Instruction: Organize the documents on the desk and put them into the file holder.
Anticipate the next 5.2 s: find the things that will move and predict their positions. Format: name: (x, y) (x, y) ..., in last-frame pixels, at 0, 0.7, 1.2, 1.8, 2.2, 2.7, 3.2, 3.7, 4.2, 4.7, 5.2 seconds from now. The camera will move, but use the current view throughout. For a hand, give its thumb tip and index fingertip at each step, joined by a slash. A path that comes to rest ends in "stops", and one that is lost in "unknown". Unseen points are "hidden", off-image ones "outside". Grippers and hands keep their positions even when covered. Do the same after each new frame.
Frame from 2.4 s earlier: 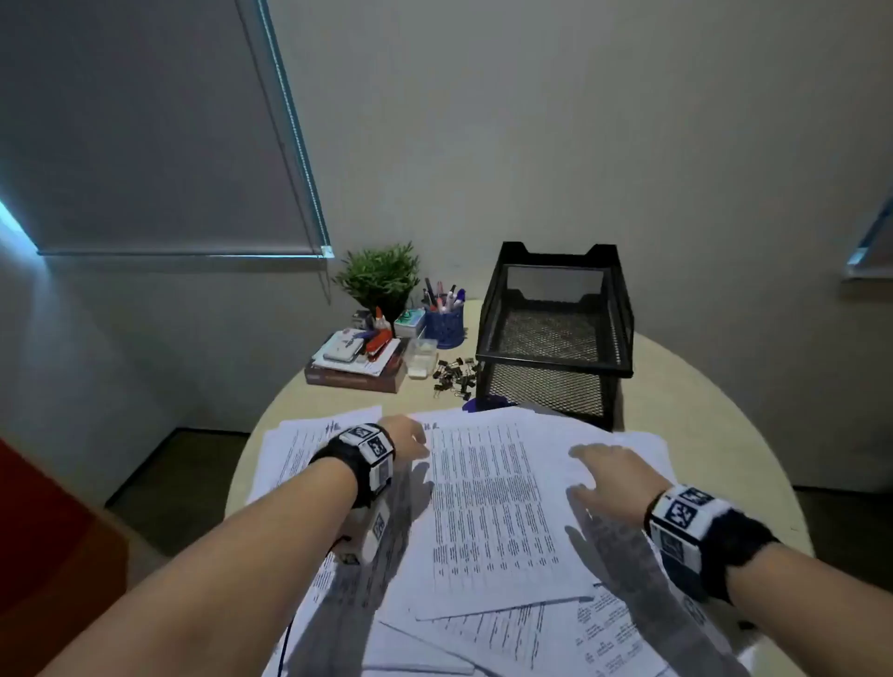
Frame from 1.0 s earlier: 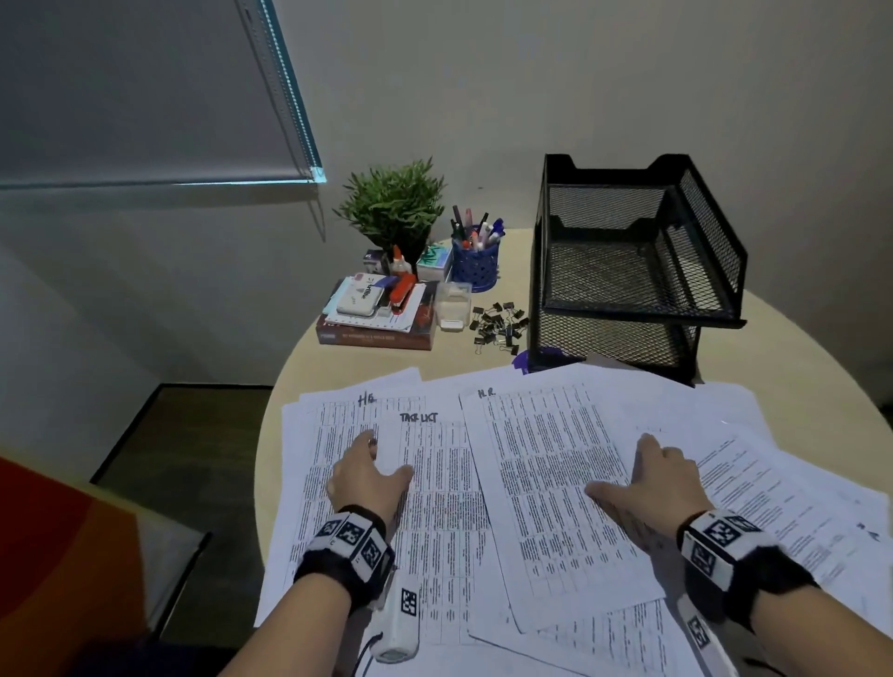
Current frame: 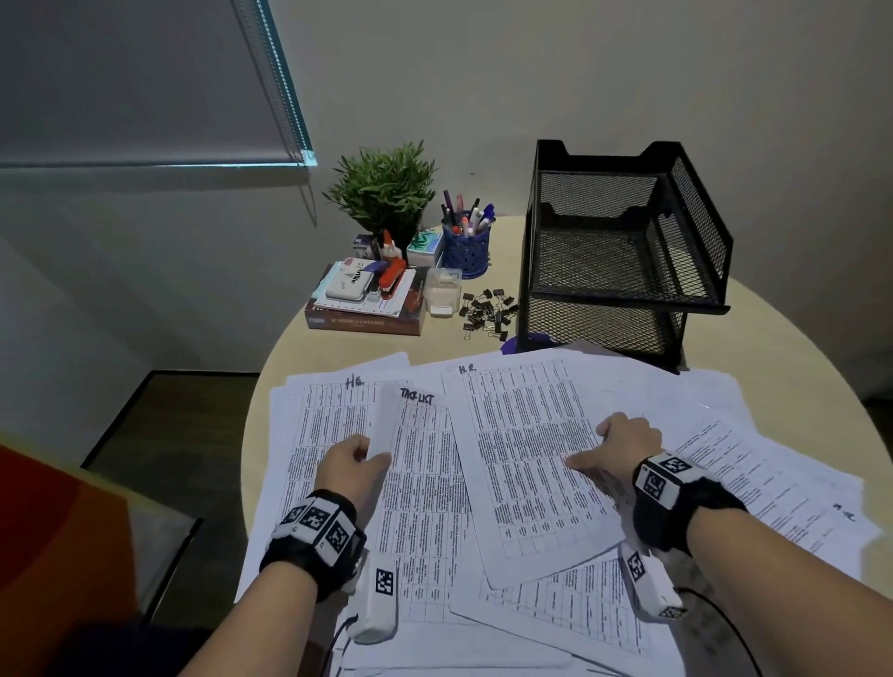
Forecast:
stack of printed papers marked H.R.: (532, 461) (530, 467) (487, 445) (450, 432) (526, 483) (539, 511) (550, 505) (590, 504) (580, 507) (544, 510) (539, 490)
left hand: (386, 450)/(381, 461) (449, 472)/(436, 471) (420, 475)/(413, 464) (380, 466)/(366, 467) (486, 495)/(440, 499) (476, 488)/(424, 482) (493, 498)/(484, 489) (424, 482)/(372, 443) (409, 455)/(409, 450) (481, 497)/(475, 465) (476, 473)/(472, 459)
right hand: (557, 458)/(602, 429) (572, 493)/(625, 458) (618, 493)/(661, 475) (632, 497)/(640, 479) (621, 476)/(623, 475) (630, 523)/(625, 511) (617, 514)/(622, 474) (661, 511)/(670, 510) (652, 515)/(654, 509) (603, 506)/(599, 490) (595, 484)/(599, 463)

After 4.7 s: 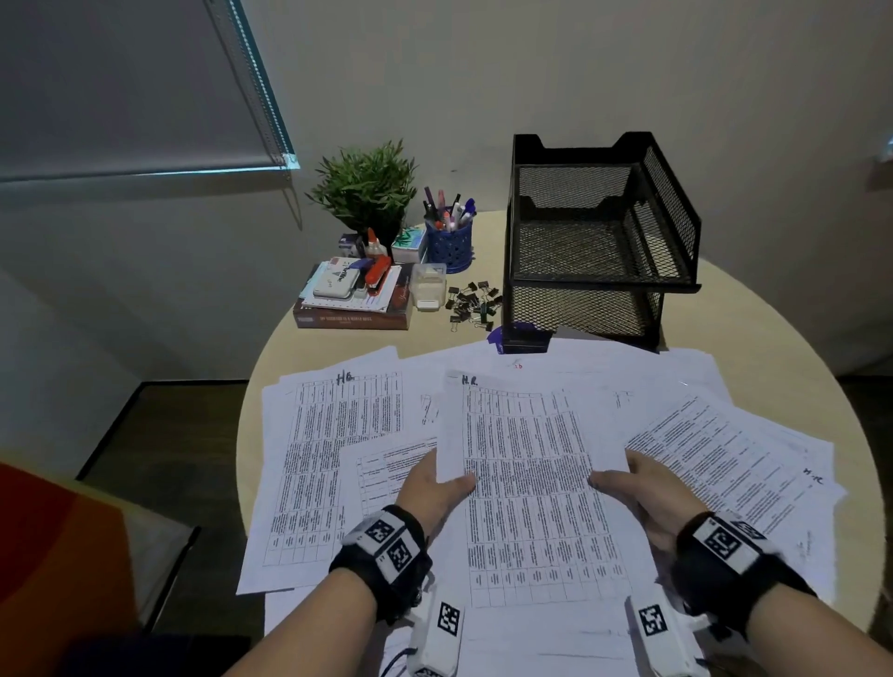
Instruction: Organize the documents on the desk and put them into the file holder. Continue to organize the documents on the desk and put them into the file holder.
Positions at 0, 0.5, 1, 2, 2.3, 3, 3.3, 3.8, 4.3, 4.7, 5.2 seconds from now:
stack of printed papers marked H.R.: (533, 489) (527, 468) (534, 319) (546, 362) (564, 397) (588, 247) (595, 221) (587, 220) stops
left hand: (472, 479)/(465, 450) (466, 455)/(462, 443) (481, 331)/(466, 294) (503, 404)/(486, 408) (511, 470)/(499, 448) (528, 324)/(524, 312) (540, 262)/(531, 257) (529, 266)/(502, 253) (508, 409)/(499, 406) (456, 495)/(432, 416) (458, 459)/(439, 433)
right hand: (589, 481)/(586, 467) (580, 459)/(583, 440) (600, 325)/(599, 314) (582, 393)/(589, 398) (602, 427)/(604, 407) (658, 328)/(634, 295) (656, 273)/(644, 261) (650, 265)/(662, 257) (630, 402)/(628, 391) (582, 501)/(596, 513) (610, 492)/(618, 504)

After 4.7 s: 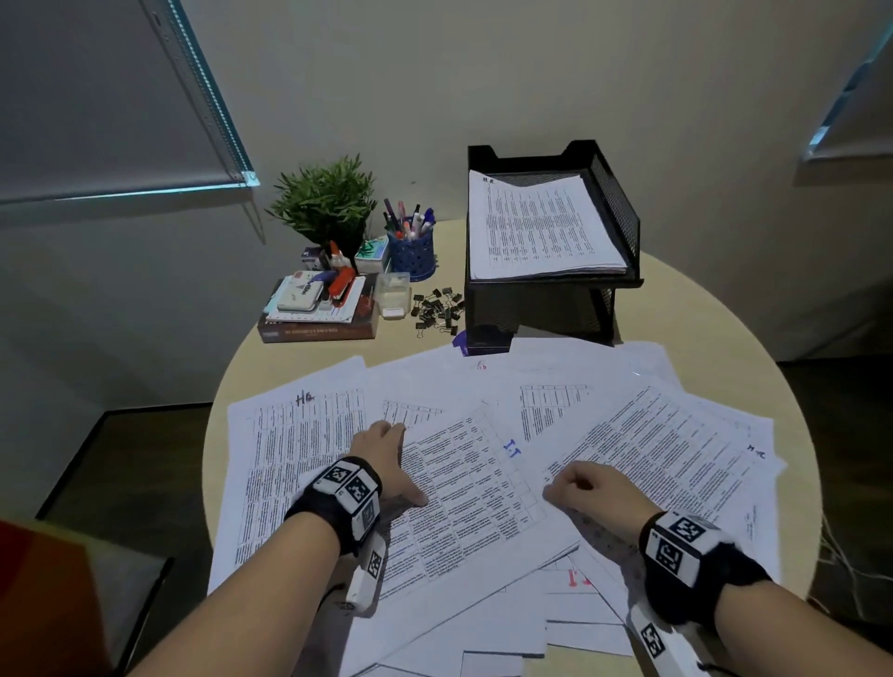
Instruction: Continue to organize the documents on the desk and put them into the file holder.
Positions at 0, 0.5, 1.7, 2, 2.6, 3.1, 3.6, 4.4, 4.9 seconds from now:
stack of printed papers marked I.T.: (446, 510) (475, 522) (535, 504) (570, 513) (578, 489) (609, 472) (624, 428) (588, 487) (603, 439)
left hand: (427, 496)/(400, 421) (427, 460)/(407, 437) (488, 464)/(487, 457) (534, 463)/(532, 428) (528, 430)/(527, 430) (425, 465)/(379, 436) (375, 460)/(369, 463) (363, 471)/(300, 456) (367, 473)/(313, 462)
right hand: (545, 491)/(559, 502) (572, 480)/(580, 491) (723, 445)/(717, 443) (722, 429)/(701, 424) (697, 431)/(681, 433) (702, 432)/(698, 424) (706, 398)/(709, 408) (657, 459)/(653, 447) (658, 410)/(666, 426)

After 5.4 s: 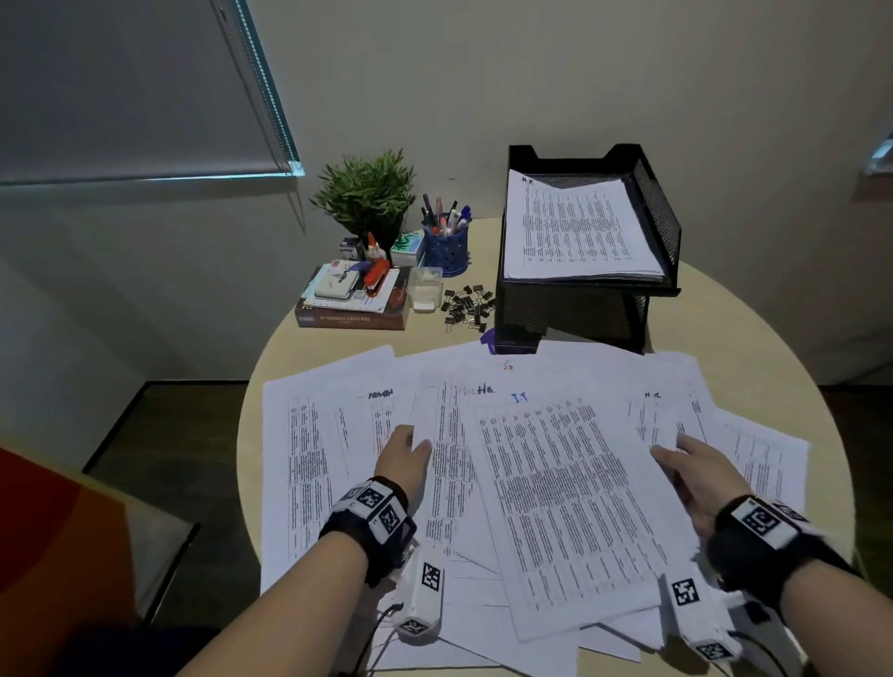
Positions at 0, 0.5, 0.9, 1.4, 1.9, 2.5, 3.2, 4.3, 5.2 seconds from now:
stack of printed papers marked I.T.: (569, 500) (536, 499) (536, 470) (562, 323) (572, 351) (579, 363) (550, 460) (566, 463) (584, 470)
left hand: (431, 439)/(420, 431) (481, 476)/(439, 464) (484, 462)/(475, 434) (528, 339)/(500, 306) (531, 338)/(503, 313) (534, 404)/(517, 375) (523, 447)/(502, 446) (525, 440)/(487, 410) (536, 449)/(537, 437)
right hand: (648, 448)/(664, 437) (605, 458)/(593, 449) (600, 439)/(610, 438) (620, 326)/(628, 298) (627, 346)/(638, 321) (613, 399)/(618, 377) (630, 428)/(645, 366) (614, 417)/(610, 423) (753, 476)/(775, 463)

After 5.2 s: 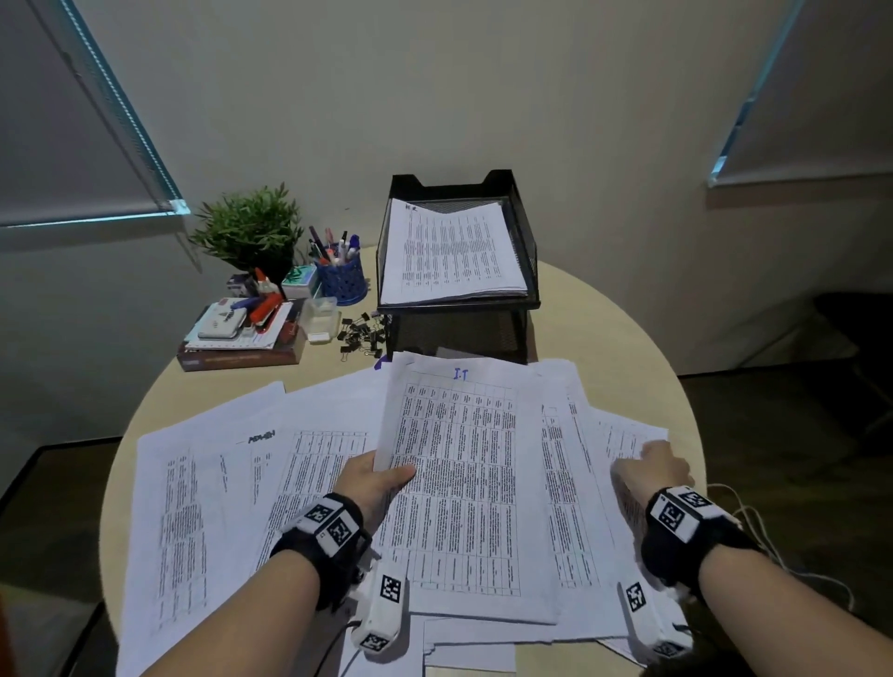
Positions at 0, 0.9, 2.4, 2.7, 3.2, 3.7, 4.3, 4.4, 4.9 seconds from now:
stack of printed papers marked I.T.: (460, 486) (493, 477) (504, 430) (497, 434) (498, 421) (496, 415) (497, 434) (506, 434) (505, 437)
left hand: (414, 472)/(414, 460) (445, 466)/(440, 452) (429, 403)/(435, 393) (425, 411)/(431, 400) (423, 397)/(416, 374) (427, 382)/(412, 367) (438, 363)/(426, 357) (429, 331)/(426, 359) (412, 306)/(417, 344)
right hand: (620, 468)/(641, 453) (645, 459)/(643, 469) (668, 332)/(657, 337) (602, 367)/(609, 345) (557, 380)/(556, 356) (544, 384)/(554, 363) (559, 378)/(553, 352) (582, 345)/(559, 344) (603, 333)/(593, 354)

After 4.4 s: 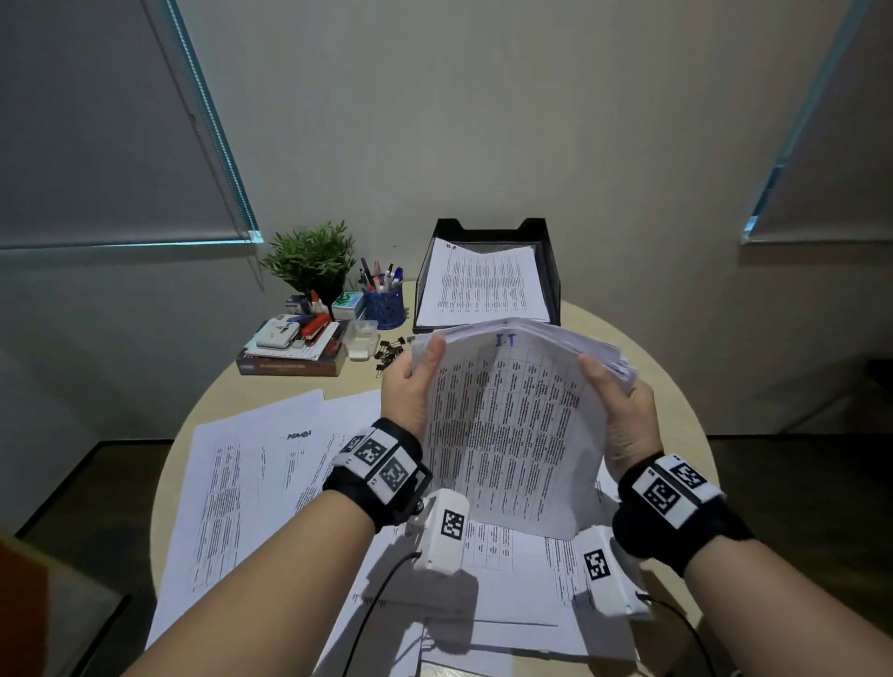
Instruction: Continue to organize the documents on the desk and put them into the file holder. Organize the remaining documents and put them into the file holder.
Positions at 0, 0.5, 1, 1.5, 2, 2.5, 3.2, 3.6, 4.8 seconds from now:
stack of printed papers marked I.T.: (512, 430) (512, 437) (513, 450) (511, 424) (518, 427) (523, 414) (499, 282) (487, 254) (482, 282)
left hand: (451, 330)/(449, 362) (441, 317)/(442, 348) (425, 314)/(415, 369) (427, 311)/(441, 340) (475, 411)/(460, 385) (479, 439)/(465, 423) (440, 349)/(437, 351) (440, 295)/(433, 293) (363, 473)/(348, 465)
right hand: (581, 355)/(568, 361) (608, 354)/(596, 369) (576, 392)/(581, 386) (573, 390)/(581, 365) (557, 401)/(565, 391) (546, 444)/(556, 447) (538, 305)/(528, 287) (529, 296)/(519, 279) (487, 481)/(521, 468)

